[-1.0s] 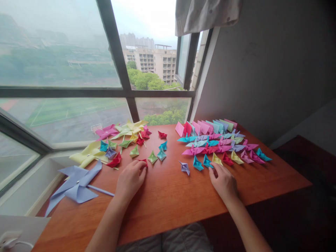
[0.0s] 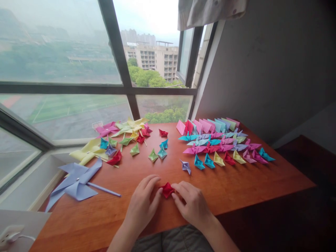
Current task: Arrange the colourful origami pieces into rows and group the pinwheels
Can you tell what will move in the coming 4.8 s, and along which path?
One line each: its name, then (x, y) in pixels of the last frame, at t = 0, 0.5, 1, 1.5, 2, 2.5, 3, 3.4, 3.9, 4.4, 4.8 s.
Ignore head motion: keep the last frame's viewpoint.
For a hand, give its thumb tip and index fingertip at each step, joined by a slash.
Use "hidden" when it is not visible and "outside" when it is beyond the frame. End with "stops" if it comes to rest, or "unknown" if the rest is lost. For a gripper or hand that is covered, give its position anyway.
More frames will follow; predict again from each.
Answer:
red paper boat: (167, 190) (193, 184) (209, 172) stops
green paper boat: (153, 156) (153, 156) (153, 156) (153, 156) (153, 156) (153, 156) (153, 156) (153, 156) (159, 166) (160, 173) (162, 175)
left hand: (161, 189)/(163, 180) (162, 191)/(165, 188) unknown
right hand: (176, 194)/(171, 188) (201, 194)/(200, 197) (216, 179)/(214, 179) (213, 176)/(210, 175) (212, 177)/(209, 175) (212, 176)/(210, 174) (202, 184)/(198, 181) (197, 185)/(192, 182) stops

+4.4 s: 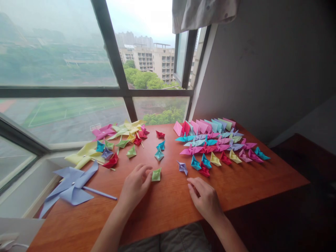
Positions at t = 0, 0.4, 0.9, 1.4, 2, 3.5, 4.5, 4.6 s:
green paper boat: (156, 175) (159, 177) (168, 191) (173, 190) (218, 172) (215, 169) stops
left hand: (152, 172)/(153, 170) (156, 182)/(159, 179) (161, 189)/(168, 190) (159, 186)/(164, 184) (158, 186)/(163, 184) (158, 186)/(163, 184) (128, 157)/(129, 156) (128, 158)/(129, 157)
right hand: (192, 186)/(187, 182) (193, 185)/(188, 181) (183, 193)/(178, 187) (185, 197)/(180, 198) (227, 179)/(225, 177) (198, 184)/(194, 182) (186, 183)/(182, 185) (186, 184)/(182, 185)

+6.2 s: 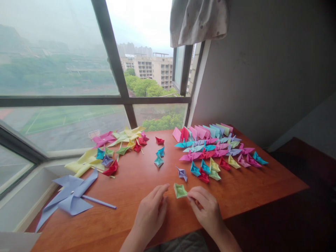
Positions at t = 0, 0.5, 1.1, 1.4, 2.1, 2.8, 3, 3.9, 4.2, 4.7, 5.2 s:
green paper boat: (180, 191) (229, 173) (224, 172) stops
light teal paper boat: (159, 162) (159, 162) (159, 162) (159, 162) (159, 162) (160, 160) (168, 173) (177, 200) (202, 184) (240, 171) (235, 172)
left hand: (165, 198)/(170, 187) (166, 199)/(173, 193) (167, 199)/(173, 193) (167, 199)/(173, 193) (160, 181)/(164, 176) (157, 166)/(157, 170) (160, 176)/(163, 177) (164, 203)/(172, 196) (168, 214)/(177, 208) (173, 217)/(180, 213) (176, 218)/(183, 212)
right hand: (192, 196)/(188, 197) (237, 180)/(236, 178) (232, 177)/(230, 175) (232, 177)/(230, 175) (203, 191)/(200, 190) (194, 196)/(189, 196) (193, 196)/(189, 195) (189, 203)/(183, 203) (213, 195)/(209, 192) (247, 180)/(246, 177) (243, 176)/(241, 173)

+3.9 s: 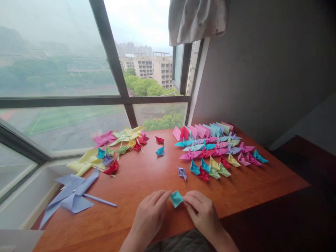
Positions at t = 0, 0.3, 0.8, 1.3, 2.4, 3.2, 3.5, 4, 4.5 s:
light teal paper boat: (176, 199) (201, 182) (239, 170) (235, 170) stops
red paper boat: (112, 168) (112, 168) (112, 168) (112, 168) (112, 168) (115, 172) (116, 173) (118, 174) (142, 184)
left hand: (163, 201)/(172, 194) (168, 213)/(176, 206) (172, 215)/(179, 211) (175, 216)/(182, 210) (155, 185)/(161, 178) unknown
right hand: (188, 201)/(182, 201) (212, 194)/(208, 190) (247, 179)/(246, 176) (242, 174)/(241, 172) (192, 196)/(185, 191) (175, 195)/(169, 193) stops

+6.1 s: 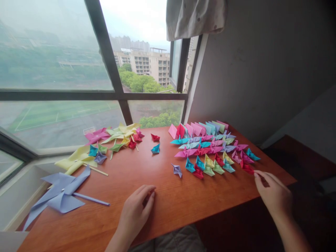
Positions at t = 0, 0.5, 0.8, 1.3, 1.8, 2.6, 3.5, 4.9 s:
red paper boat: (248, 168) (238, 167) stops
blue paper boat: (155, 149) (155, 149) (155, 149) (155, 149) (155, 149) (157, 151) (166, 188) (253, 165)
left hand: (153, 194)/(157, 191) (154, 194)/(158, 192) (153, 194)/(157, 193) (153, 195)/(158, 193) (147, 167)/(150, 163) (152, 157)/(152, 159) (155, 193)/(161, 196) (154, 191)/(159, 188)
right hand: (258, 175)/(256, 172) (245, 173)/(244, 169) (244, 173)/(243, 168) (230, 172)/(227, 168) (174, 192)/(167, 192) (178, 188)/(172, 186) (175, 190)/(170, 182) (261, 173)/(261, 170)

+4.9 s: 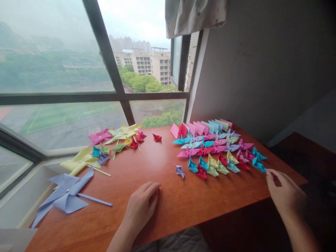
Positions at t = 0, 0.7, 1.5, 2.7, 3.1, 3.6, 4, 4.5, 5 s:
blue paper boat: (259, 165) (253, 164) stops
lavender paper boat: (103, 159) (103, 159) (103, 159) (103, 159) (104, 158) (151, 177) (171, 194) (167, 191) (235, 170)
left hand: (156, 192)/(161, 188) (156, 192)/(161, 188) (156, 192)/(161, 189) (117, 166)/(118, 162) (104, 163)/(103, 164) (142, 185)/(145, 186) (161, 199)/(167, 199) (156, 193)/(162, 187) (157, 194)/(163, 191)
right hand: (268, 173)/(268, 170) (260, 169)/(260, 167) (260, 169)/(259, 166) (183, 190)/(176, 188) (184, 188)/(179, 186) (184, 186)/(178, 185) (182, 189)/(176, 186) (180, 192)/(174, 193) (248, 182)/(246, 178)

